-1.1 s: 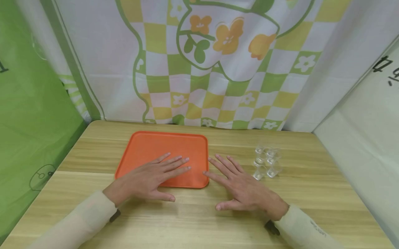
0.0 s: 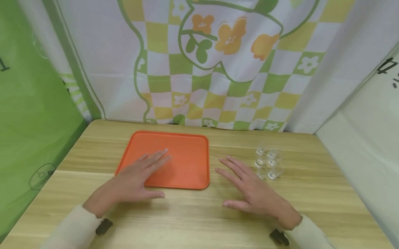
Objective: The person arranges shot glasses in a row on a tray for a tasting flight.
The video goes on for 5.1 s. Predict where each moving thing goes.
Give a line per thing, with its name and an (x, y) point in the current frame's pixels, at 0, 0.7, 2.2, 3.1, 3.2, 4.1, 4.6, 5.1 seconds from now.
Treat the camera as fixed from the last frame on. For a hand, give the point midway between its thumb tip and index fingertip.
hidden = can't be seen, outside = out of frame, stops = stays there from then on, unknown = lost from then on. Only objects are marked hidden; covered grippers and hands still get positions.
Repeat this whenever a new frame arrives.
left hand: (171, 174) (144, 163) (132, 167) stops
right hand: (222, 185) (252, 173) (280, 168) (279, 169) (279, 169) (279, 171) (280, 168) (281, 164)

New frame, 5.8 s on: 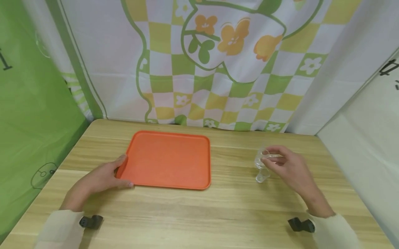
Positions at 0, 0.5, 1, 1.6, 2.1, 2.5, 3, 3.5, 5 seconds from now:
clear shot glass: (262, 158) (238, 151) (208, 149) (179, 154) (162, 154) (153, 150) (146, 148) (141, 150) (141, 149)
right hand: (265, 155) (241, 149) (211, 147) (181, 153) (164, 152) (155, 148) (149, 147) (145, 148) (157, 146)

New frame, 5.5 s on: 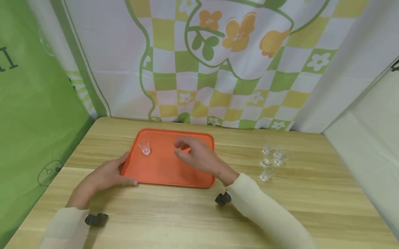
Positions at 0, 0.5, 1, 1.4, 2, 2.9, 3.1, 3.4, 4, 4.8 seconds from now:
right hand: (177, 149) (216, 151) (257, 155) (270, 161) (274, 164) (272, 168) (270, 171) (270, 171) (270, 172) (264, 170)

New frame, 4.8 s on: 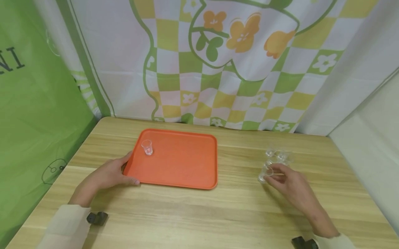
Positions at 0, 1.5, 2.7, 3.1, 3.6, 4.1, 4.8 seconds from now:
clear shot glass: (265, 174) (226, 164) (196, 156) (185, 156) (173, 154) (165, 151) (159, 148)
right hand: (267, 172) (229, 161) (198, 157) (186, 155) (176, 153) (168, 149) (162, 147)

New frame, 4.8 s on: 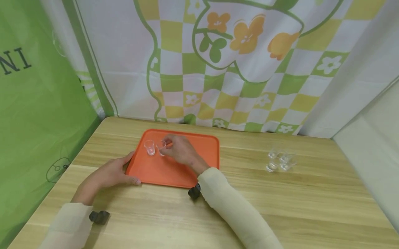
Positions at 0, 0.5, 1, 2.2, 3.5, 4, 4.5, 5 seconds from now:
right hand: (164, 147) (163, 147) (162, 146) (176, 145) (272, 157) (299, 160) (296, 159) (295, 160)

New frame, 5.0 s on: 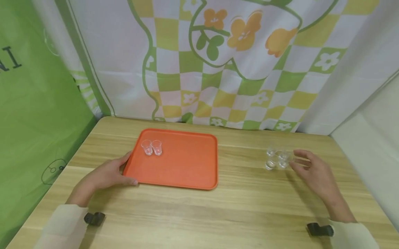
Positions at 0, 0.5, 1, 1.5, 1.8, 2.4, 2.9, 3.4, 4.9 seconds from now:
clear shot glass: (285, 163) (285, 162) (284, 162) (285, 162) (284, 163) (285, 163) (289, 163) (292, 160) (262, 146)
right hand: (293, 157) (291, 158) (291, 158) (291, 159) (290, 159) (291, 159) (294, 160) (297, 157) (266, 144)

